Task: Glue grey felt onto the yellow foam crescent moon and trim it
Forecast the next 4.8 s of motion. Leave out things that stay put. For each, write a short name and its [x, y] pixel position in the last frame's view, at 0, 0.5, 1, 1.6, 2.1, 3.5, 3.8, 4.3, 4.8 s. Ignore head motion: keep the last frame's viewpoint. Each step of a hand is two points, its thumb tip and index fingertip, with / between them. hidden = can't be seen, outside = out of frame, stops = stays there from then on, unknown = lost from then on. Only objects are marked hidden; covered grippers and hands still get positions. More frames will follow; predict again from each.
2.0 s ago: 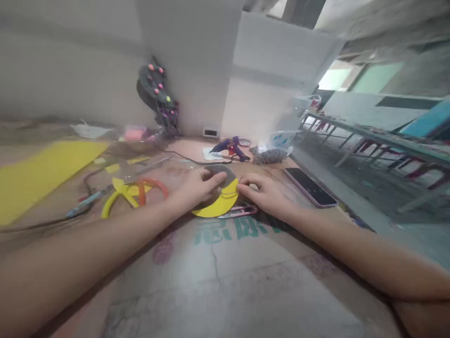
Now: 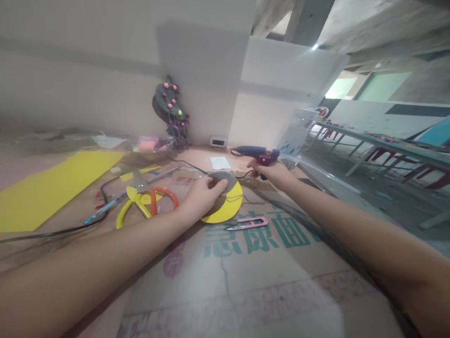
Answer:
blue hot glue gun: [257, 154] [272, 192] [268, 196] [263, 200] [262, 201] [264, 199] [264, 197] [266, 195] [267, 193]
right hand: [250, 164]/[249, 167] [261, 201]/[262, 204] unknown

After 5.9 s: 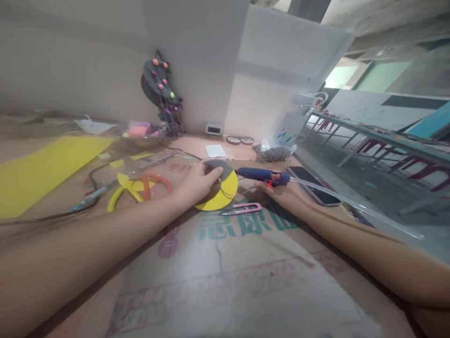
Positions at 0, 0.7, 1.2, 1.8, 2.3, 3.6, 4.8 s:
yellow foam crescent with grey wrapping: [229, 186] [229, 186] [230, 186] [229, 184] [226, 182] [230, 191] [234, 198]
blue hot glue gun: [262, 176] [252, 141] [235, 143] stops
left hand: [223, 168]/[224, 172] [223, 170]/[225, 173] [225, 170]/[226, 172] [223, 167]/[224, 169] [220, 164]/[221, 170] [227, 176]/[225, 183] [230, 182]/[227, 189]
right hand: [254, 181]/[255, 184] [248, 151]/[249, 150] [234, 151]/[235, 145] [245, 154]/[247, 153] [239, 194]/[237, 196] [249, 175]/[251, 179] [252, 168]/[252, 172]

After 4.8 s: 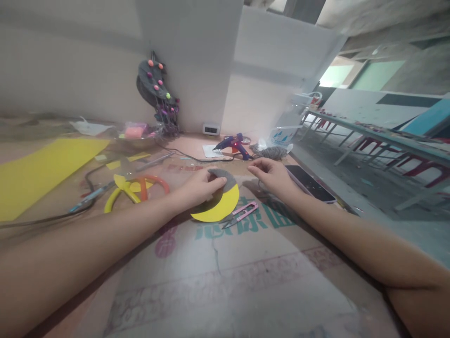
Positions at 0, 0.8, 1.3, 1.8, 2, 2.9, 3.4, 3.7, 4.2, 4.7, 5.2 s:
yellow foam crescent with grey wrapping: [230, 197] [229, 194] [229, 197] [231, 197] [231, 193] [230, 184] [229, 186] [228, 185] [230, 191] stops
left hand: [226, 181]/[223, 189] [226, 179]/[224, 183] [227, 181]/[224, 187] [227, 181]/[224, 187] [226, 176]/[223, 183] [227, 173]/[221, 186] [225, 171]/[218, 186] [224, 172]/[218, 186] [228, 177]/[222, 189] stops
right hand: [248, 168]/[249, 171] [237, 185]/[233, 177] [239, 180]/[240, 183] [239, 178]/[237, 180] [245, 171]/[240, 166] [238, 183]/[239, 192] [236, 187]/[237, 195] [241, 179]/[243, 185] [240, 181]/[235, 175] [241, 178]/[236, 167] [236, 184]/[233, 180]

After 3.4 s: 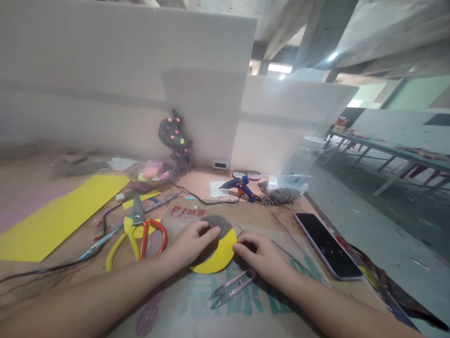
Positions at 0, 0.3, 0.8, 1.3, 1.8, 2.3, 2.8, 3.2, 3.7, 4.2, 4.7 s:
yellow foam crescent with grey wrapping: [226, 243] [225, 243] [227, 251] [226, 253] [226, 252] [228, 252] [227, 251] [226, 252] [224, 259] [225, 256] [225, 255]
left hand: [223, 227]/[215, 241] [222, 227]/[215, 240] [225, 234]/[219, 245] [226, 235]/[217, 246] [226, 237]/[218, 247] [226, 239]/[221, 247] [226, 237]/[218, 245] [225, 235]/[216, 247] [227, 240]/[222, 248] [225, 238]/[219, 248] [225, 237]/[219, 246]
right hand: [234, 245]/[234, 254] [239, 237]/[242, 243] [238, 239]/[235, 229] [239, 237]/[235, 221] [233, 244]/[231, 235] [234, 241]/[233, 242] [238, 234]/[237, 233] [236, 240]/[237, 247] [232, 244]/[234, 252] [239, 236]/[241, 234] [234, 243]/[232, 239]

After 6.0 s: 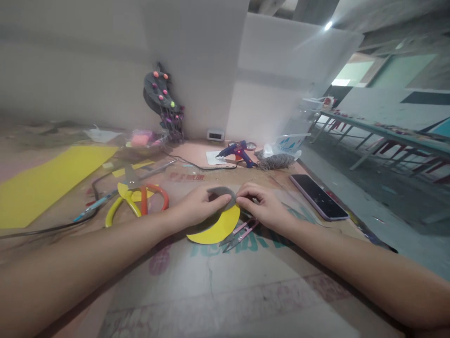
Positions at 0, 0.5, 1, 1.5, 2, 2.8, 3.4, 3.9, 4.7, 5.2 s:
pink thread snips: [240, 235] [240, 235] [240, 235] [240, 235] [240, 235] [253, 199] [246, 197] stops
left hand: [231, 197]/[230, 205] [229, 189]/[221, 203] [229, 195]/[224, 201] [229, 195]/[226, 200] [228, 193]/[220, 203] [228, 190]/[219, 203] [229, 193]/[222, 205] [226, 195]/[224, 206] [227, 196]/[224, 207] [227, 195]/[220, 207]
right hand: [237, 198]/[237, 204] [238, 191]/[235, 194] [234, 199]/[235, 205] [235, 198]/[235, 202] [246, 204]/[243, 199] [256, 201]/[244, 191] [248, 199]/[240, 191] [245, 200]/[239, 194] [244, 201]/[238, 197] [247, 201]/[240, 194]

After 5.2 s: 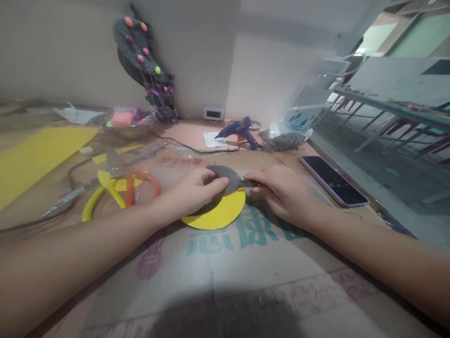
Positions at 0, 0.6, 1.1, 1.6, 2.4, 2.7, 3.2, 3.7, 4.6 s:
yellow foam crescent with grey wrapping: [233, 198] [234, 198] [233, 198] [233, 191] [237, 192] [238, 191] [239, 192] [237, 198] [234, 210]
pink thread snips: [250, 184] [251, 184] [250, 186] [256, 191] [261, 186] [262, 183] [263, 182] [258, 185] [246, 198]
left hand: [229, 181]/[221, 196] [229, 179]/[218, 195] [232, 179]/[220, 195] [229, 170]/[216, 188] [234, 178]/[221, 195] [233, 174]/[222, 195] [230, 178]/[224, 193] [232, 176]/[224, 191] [232, 185]/[229, 196]
right hand: [254, 188]/[245, 179] [253, 188]/[246, 182] [251, 188]/[245, 185] [257, 197]/[247, 185] [243, 190]/[248, 199] [245, 186]/[253, 197] [246, 186]/[248, 195] [244, 188]/[248, 198] [246, 199]/[244, 197]

